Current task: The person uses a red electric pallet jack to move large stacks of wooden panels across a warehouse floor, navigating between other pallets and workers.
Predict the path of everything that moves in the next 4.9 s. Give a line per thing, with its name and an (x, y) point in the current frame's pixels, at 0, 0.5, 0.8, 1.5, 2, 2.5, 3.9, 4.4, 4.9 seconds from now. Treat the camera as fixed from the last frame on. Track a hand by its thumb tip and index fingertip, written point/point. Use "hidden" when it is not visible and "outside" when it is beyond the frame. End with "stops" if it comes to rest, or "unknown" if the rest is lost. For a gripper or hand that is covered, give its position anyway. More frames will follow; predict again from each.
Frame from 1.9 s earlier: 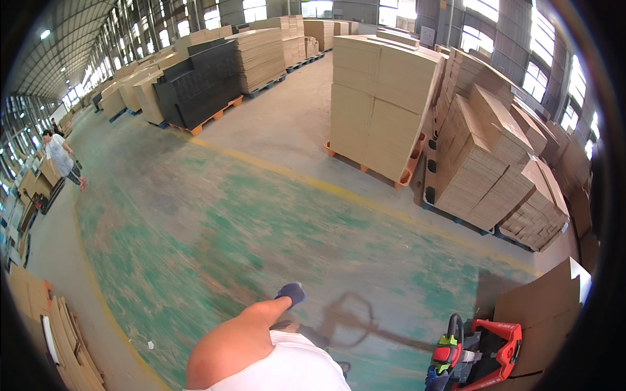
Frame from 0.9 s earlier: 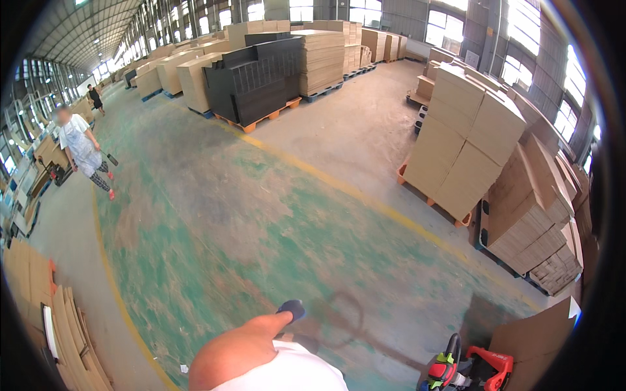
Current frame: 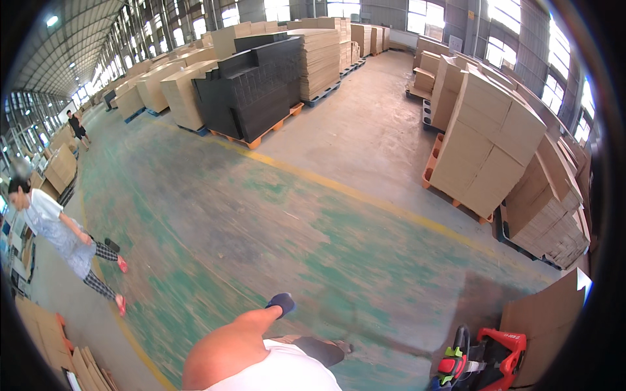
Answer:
red electric pallet jack: (492, 360) (469, 355) (450, 360) (387, 349) (369, 338) (385, 343) (370, 351) (313, 325) (255, 290)
large stack of light wooden panels on a blue pallet: (544, 323) (529, 316) (517, 325) (476, 357) (465, 337) (492, 343) (477, 337) (426, 300) (315, 262)
left hand: (292, 302)/(289, 299) (264, 278)/(263, 276) (251, 250)/(252, 248) (232, 246)/(235, 247) (227, 222)/(229, 224) (264, 236)/(270, 234) (274, 181)/(278, 151) (226, 232)/(235, 221) (179, 200)/(184, 198)
right hand: (435, 372)/(441, 370) (407, 372)/(412, 374) (381, 376)/(384, 380) (297, 347)/(305, 351) (255, 334)/(266, 341) (255, 330)/(268, 340) (256, 344)/(265, 348) (259, 303)/(269, 305) (223, 266)/(231, 268)

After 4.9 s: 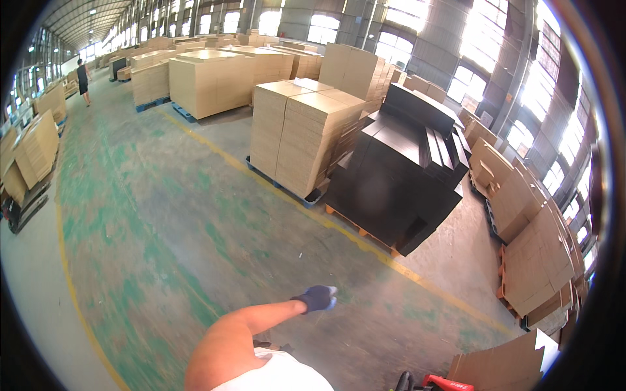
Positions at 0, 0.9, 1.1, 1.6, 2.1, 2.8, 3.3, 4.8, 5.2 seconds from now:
red electric pallet jack: (438, 385) (383, 388) (367, 382) (329, 378) (283, 360) (265, 336) (269, 348) (263, 353) (241, 339)
large stack of light wooden panels on a blue pallet: (507, 364) (473, 373) (461, 371) (420, 381) (360, 377) (355, 379) outside outside outside
left hand: (335, 298)/(334, 293) (224, 251)/(225, 247) (211, 245)/(213, 244) (190, 230)/(191, 232) (168, 229)/(171, 231) (170, 219)/(171, 221) (191, 241)/(193, 243) (214, 230)/(224, 228) (211, 228)/(221, 224)
right hand: (385, 368)/(390, 368) (311, 356)/(317, 358) (299, 361)/(305, 364) (263, 368)/(267, 372) (226, 338)/(230, 343) (187, 299)/(198, 313) (176, 291)/(186, 305) (140, 245)/(152, 267) (140, 253)/(148, 275)

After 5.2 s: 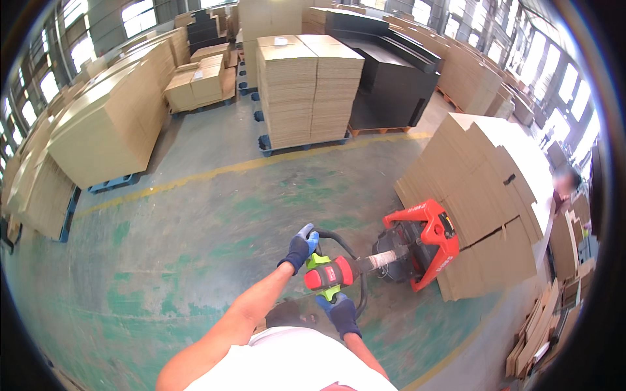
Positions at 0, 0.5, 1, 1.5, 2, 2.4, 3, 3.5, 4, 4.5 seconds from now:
red electric pallet jack: (415, 244) (407, 237) (418, 227) (419, 236) (414, 245) (399, 234) (399, 225) (393, 214) (384, 226) (370, 234)
large stack of light wooden panels on a blue pallet: (483, 197) (471, 181) (489, 175) (492, 188) (491, 195) (477, 181) (476, 174) (468, 162) (459, 170) (419, 163)
left hand: (316, 232)/(311, 224) (318, 235)/(311, 226) (314, 235)/(312, 226) (308, 230)/(310, 219) (313, 229)/(322, 220) (330, 233)/(341, 221) (296, 25)/(290, 24) (339, 254)/(349, 250) (343, 251)/(350, 247) (332, 252)/(328, 255)
right hand: (318, 298)/(330, 301) (323, 306)/(333, 304) (321, 308)/(334, 308) (317, 309)/(330, 308) (332, 306)/(339, 303) (352, 308)/(356, 302) (364, 316)/(368, 309) (363, 316)/(368, 311) (362, 315)/(361, 309) (344, 296)/(348, 292)

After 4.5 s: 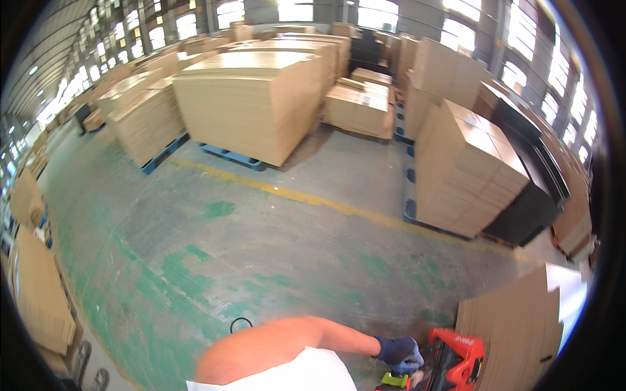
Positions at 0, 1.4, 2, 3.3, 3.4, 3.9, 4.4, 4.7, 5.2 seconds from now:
red electric pallet jack: (447, 364) (491, 332) (493, 335) (501, 341) (501, 341) (504, 341) (503, 350) (499, 361) (491, 376)
large stack of light wooden panels on a blue pallet: (518, 327) (552, 313) (554, 315) (554, 318) (554, 318) (554, 319) (555, 323) (554, 330) (550, 342)
left hand: (414, 366)/(408, 366) (461, 287)/(462, 292) (469, 283)/(471, 287) (486, 280)/(486, 286) (487, 280)/(487, 285) (491, 282)/(491, 287) (492, 288)/(491, 293) (491, 289)/(490, 295) (487, 291)/(485, 296)
right hand: outside (429, 325)/(426, 330) (437, 313)/(434, 319) (462, 298)/(458, 307) (463, 297)/(459, 306) (469, 298)/(463, 306) (473, 303)/(467, 312) (472, 306)/(466, 316) (471, 310)/(464, 321)

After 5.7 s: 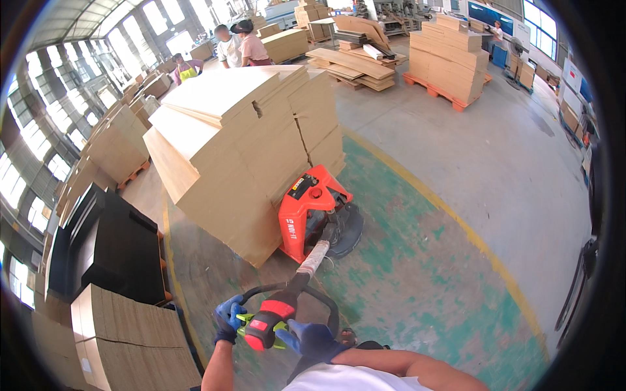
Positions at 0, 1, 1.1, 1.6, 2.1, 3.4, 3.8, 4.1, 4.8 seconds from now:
red electric pallet jack: (316, 217) (316, 207) (315, 203) (323, 187) (325, 178) (331, 149) (329, 145) stops
large stack of light wooden panels on a blue pallet: (246, 152) (248, 149) (247, 146) (255, 140) (258, 133) (270, 114) (269, 111) stops
left hand: (236, 303)/(241, 297) (262, 304)/(264, 298) (265, 300)/(268, 295) (278, 288)/(278, 283) (286, 281)/(285, 278) (367, 220)/(363, 219) (368, 217)/(363, 218) (367, 221)/(362, 222) (362, 227)/(361, 232)
right hand: (279, 335)/(290, 324) (316, 326)/(322, 319) (320, 319)/(324, 311) (336, 298)/(336, 290) (348, 282)/(351, 280) (409, 190)/(400, 192) (407, 181)/(397, 183) (410, 179)/(395, 184) (408, 178)/(400, 190)

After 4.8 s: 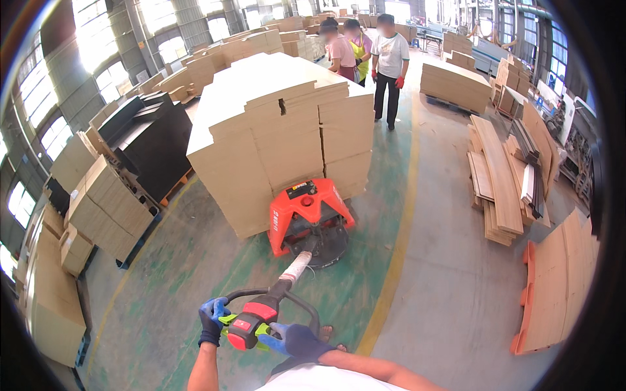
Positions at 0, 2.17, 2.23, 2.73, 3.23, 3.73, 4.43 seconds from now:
red electric pallet jack: (309, 223) (319, 218) (314, 240) stops
left hand: (221, 300)/(226, 302) (177, 314)/(167, 311) (170, 307)/(155, 303) (356, 205)/(347, 207) (412, 155)/(406, 161) (453, 208)/(451, 214) (446, 169)/(443, 177)
right hand: (264, 338)/(272, 330) (414, 159)/(410, 159) (413, 153)/(408, 153) (389, 115)/(383, 116) (388, 103)/(381, 104) (394, 99)/(388, 101) (410, 110)/(411, 114)

